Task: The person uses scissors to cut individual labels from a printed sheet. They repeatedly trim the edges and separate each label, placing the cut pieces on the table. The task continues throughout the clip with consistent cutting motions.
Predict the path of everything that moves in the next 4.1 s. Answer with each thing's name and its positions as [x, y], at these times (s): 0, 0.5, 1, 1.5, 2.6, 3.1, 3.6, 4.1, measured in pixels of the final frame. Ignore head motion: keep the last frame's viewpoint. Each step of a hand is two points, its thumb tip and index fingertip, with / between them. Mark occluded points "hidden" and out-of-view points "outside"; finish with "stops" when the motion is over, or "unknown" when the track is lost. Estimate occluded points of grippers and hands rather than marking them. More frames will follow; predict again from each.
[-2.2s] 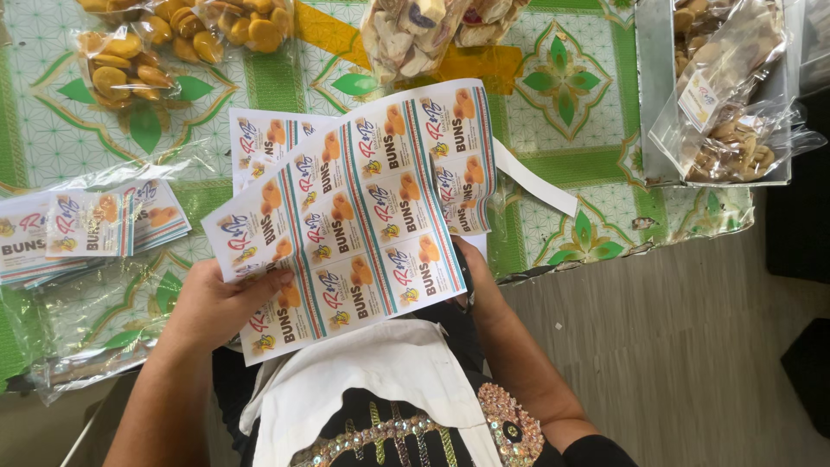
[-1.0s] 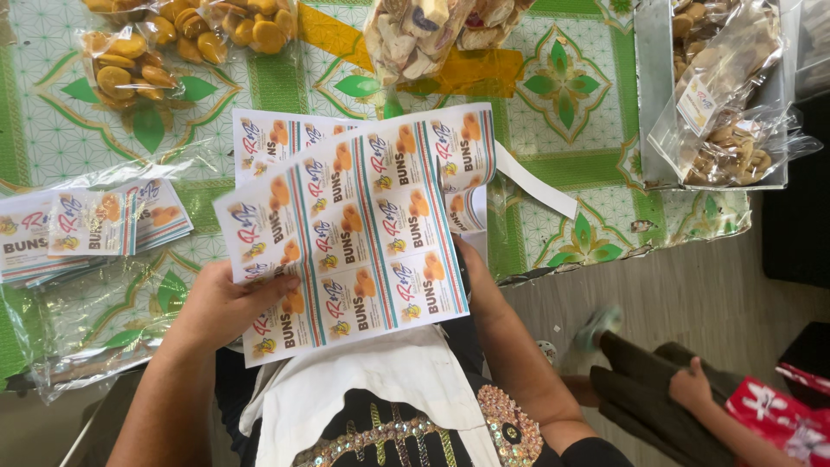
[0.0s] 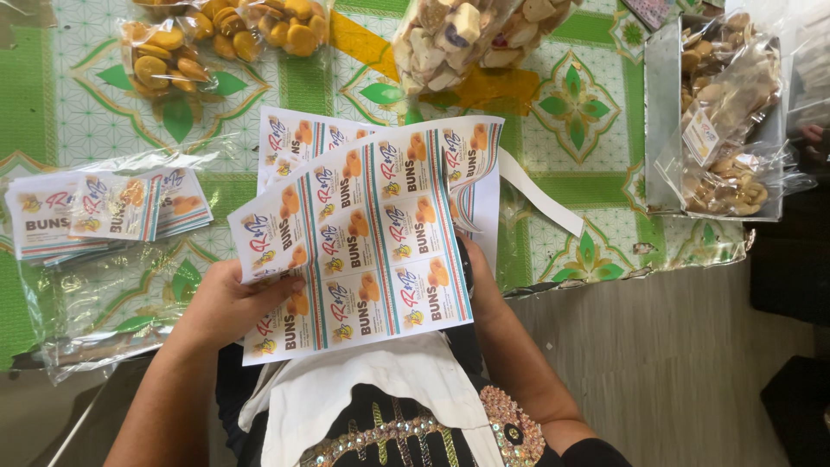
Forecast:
printed sheet of BUNS labels: [364, 241] [359, 239] [362, 255] [360, 254] [325, 242] [324, 247] [327, 250] [255, 179]
black-handled scissors: [463, 257] [458, 251] [459, 246] [457, 243] [443, 225] [441, 218] [442, 216] [442, 232]
left hand: [294, 288]/[300, 271] [291, 289]/[297, 273] [295, 301]/[302, 287] [296, 298]/[302, 283] [265, 267]/[270, 253] [269, 279]/[274, 264] [272, 282]/[277, 268] [227, 242]/[225, 222]
right hand: [444, 245]/[428, 230] [447, 238]/[425, 234] [453, 234]/[426, 228] [456, 241]/[427, 230] [465, 242]/[425, 245] [458, 231]/[429, 237] [457, 228]/[429, 236] [470, 249]/[421, 249]

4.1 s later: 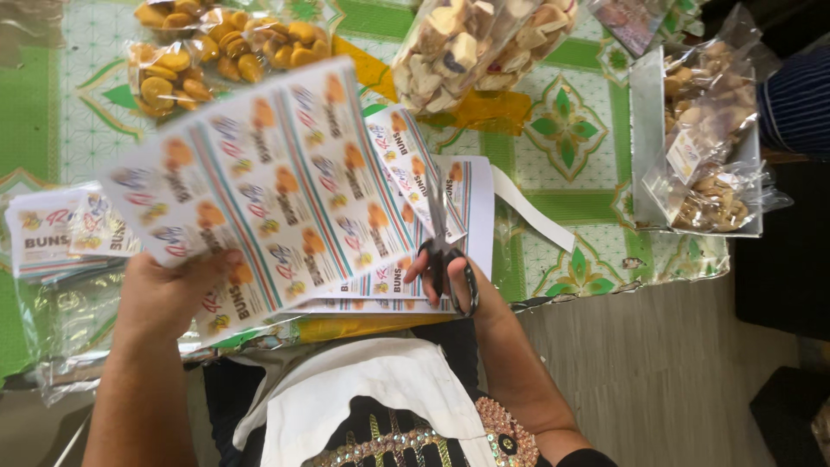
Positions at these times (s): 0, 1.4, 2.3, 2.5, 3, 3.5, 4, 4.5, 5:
printed sheet of BUNS labels: [259, 197] [297, 150] [300, 152] [301, 153] [299, 153] [297, 150] [303, 150] [300, 152] [284, 150]
black-handled scissors: [441, 249] [409, 279] [407, 277] [407, 278] [407, 276] [408, 277] [414, 280] [411, 276] [407, 276]
left hand: [231, 259]/[229, 239] [273, 227]/[269, 204] [276, 230]/[270, 206] [276, 229]/[270, 207] [275, 230]/[269, 205] [278, 228]/[270, 201] [278, 222]/[272, 196] [281, 228]/[276, 201] [277, 232]/[264, 199]
right hand: [469, 266]/[420, 265] [429, 311]/[392, 289] [430, 310]/[392, 287] [429, 311]/[392, 288] [428, 312]/[394, 292] [432, 312]/[395, 292] [432, 312]/[400, 291] [433, 307]/[394, 285] [432, 306]/[392, 293]

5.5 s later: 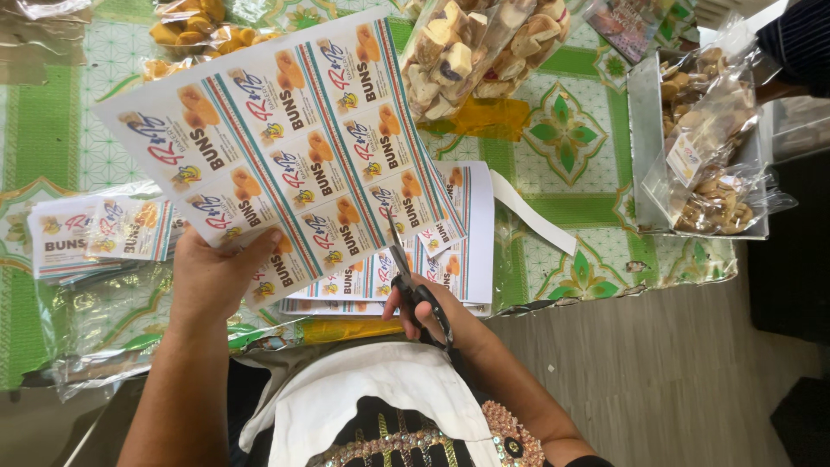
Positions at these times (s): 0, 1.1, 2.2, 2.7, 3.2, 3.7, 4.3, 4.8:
printed sheet of BUNS labels: [288, 153] [290, 157] [287, 158] [288, 159] [331, 191] [330, 189] [332, 190] [343, 203]
left hand: [274, 237]/[262, 209] [278, 240]/[271, 219] [277, 242]/[269, 221] [278, 242]/[270, 221] [304, 260]/[301, 241] [306, 259]/[303, 239] [310, 260]/[308, 240] [322, 271]/[321, 251]
right hand: [431, 310]/[393, 299] [427, 311]/[394, 305] [413, 307]/[404, 310] [405, 306]/[403, 309] [424, 305]/[397, 304] [420, 302]/[402, 302] [416, 302]/[399, 300] [427, 298]/[394, 286]

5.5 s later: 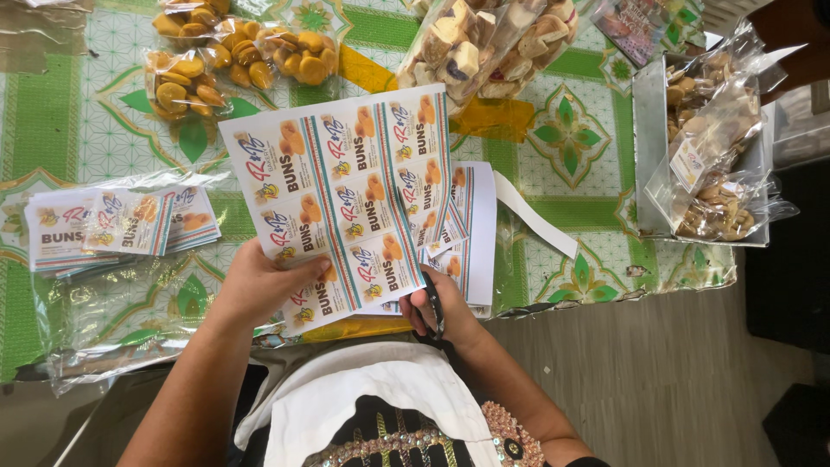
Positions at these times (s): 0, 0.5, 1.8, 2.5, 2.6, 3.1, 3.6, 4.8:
printed sheet of BUNS labels: [345, 201] [354, 219] [361, 220] [359, 222] [366, 231] [375, 243] [374, 243] [369, 262]
black-handled scissors: [423, 275] [432, 286] [434, 287] [433, 287] [435, 286] [437, 278] [435, 276] [433, 267]
left hand: [324, 264]/[324, 245] [323, 274]/[324, 255] [333, 281]/[334, 260] [336, 282]/[337, 261] [338, 290]/[339, 269] [343, 302]/[346, 278] [345, 303]/[347, 281] [343, 317]/[349, 287]
right hand: [423, 297]/[399, 287] [399, 307]/[394, 276] [421, 276]/[397, 278] [416, 282]/[399, 268] [414, 283]/[400, 262] [430, 277]/[403, 264] [426, 272]/[402, 262] [428, 267]/[402, 253]

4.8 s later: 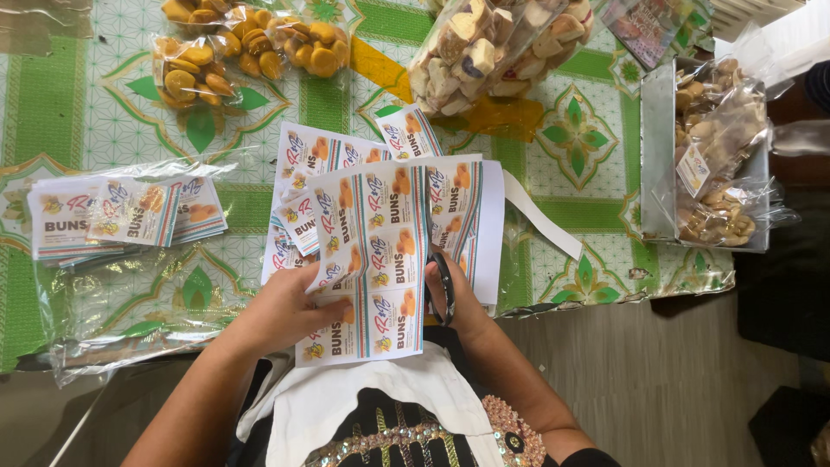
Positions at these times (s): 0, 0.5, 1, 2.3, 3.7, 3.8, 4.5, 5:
printed sheet of BUNS labels: [373, 257] [371, 258] [370, 258] [279, 134] [361, 141] stops
black-handled scissors: [437, 263] [434, 264] [431, 264] [434, 279] [409, 285] stops
left hand: [346, 311]/[352, 281] [346, 312]/[351, 283] [344, 310]/[350, 282] [307, 209]/[301, 185] [364, 216]/[361, 193] stops
right hand: [433, 264]/[406, 249] [433, 272]/[405, 257] [434, 269]/[402, 266] [459, 313]/[415, 296] [432, 317]/[393, 306] [434, 322]/[396, 304] [424, 322]/[408, 314] [418, 319]/[410, 315]

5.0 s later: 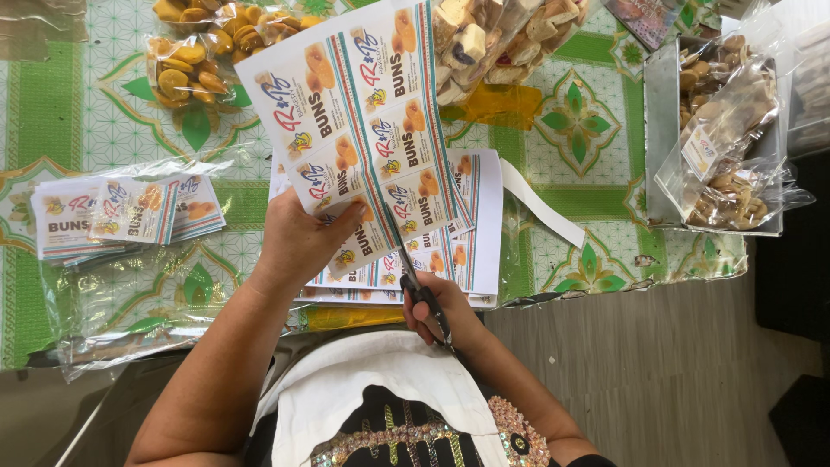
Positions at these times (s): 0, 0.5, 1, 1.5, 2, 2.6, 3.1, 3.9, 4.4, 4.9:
printed sheet of BUNS labels: [353, 132] [381, 156] [385, 155] [381, 156] [395, 178] [399, 180] [381, 184] [377, 213] [374, 207] [373, 204]
black-handled scissors: [411, 276] [415, 276] [415, 276] [414, 276] [427, 271] [428, 271] [427, 270] [420, 288] [421, 283] [420, 280]
left hand: [362, 211]/[358, 188] [381, 227]/[381, 207] [383, 225]/[383, 207] [383, 224]/[381, 205] [395, 250]/[398, 228] [398, 248]/[399, 230] [398, 246]/[398, 225] [362, 210]/[365, 194] [378, 229]/[379, 213] [380, 228]/[380, 216]
right hand: [420, 313]/[413, 309] [432, 312]/[405, 297] [429, 307]/[413, 304] [423, 305]/[413, 303] [438, 304]/[408, 288] [438, 301]/[409, 293] [435, 299]/[405, 285] [402, 327]/[396, 290] [400, 305]/[395, 285] [412, 295]/[398, 293]

